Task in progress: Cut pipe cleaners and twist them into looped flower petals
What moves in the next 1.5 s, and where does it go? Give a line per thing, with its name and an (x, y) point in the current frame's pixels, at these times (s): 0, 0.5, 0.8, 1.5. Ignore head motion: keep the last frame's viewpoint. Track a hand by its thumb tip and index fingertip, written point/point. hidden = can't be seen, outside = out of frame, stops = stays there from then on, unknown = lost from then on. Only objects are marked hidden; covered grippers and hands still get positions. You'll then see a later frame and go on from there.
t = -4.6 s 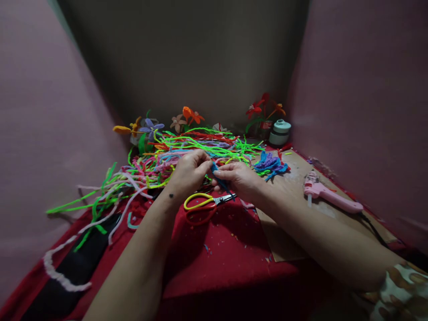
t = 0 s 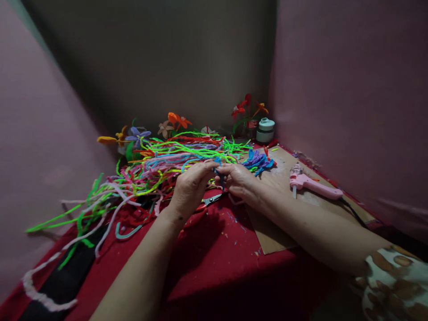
blue pipe cleaner petal: (219, 168) (216, 169) (214, 171) (211, 172)
left hand: (213, 174)/(219, 169) (210, 175)/(214, 177) (207, 178)/(210, 182) (207, 183)/(206, 182)
right hand: (215, 167)/(215, 166) (215, 176)/(214, 170) (214, 179)/(213, 175) (210, 181)/(211, 180)

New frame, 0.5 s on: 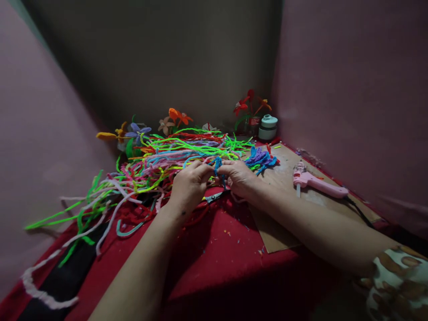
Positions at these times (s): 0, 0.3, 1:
left hand: (213, 173)/(216, 175) (209, 176)/(212, 179) (209, 180)/(208, 180)
right hand: (217, 174)/(216, 168) (216, 177)/(216, 172) (212, 178)/(213, 177)

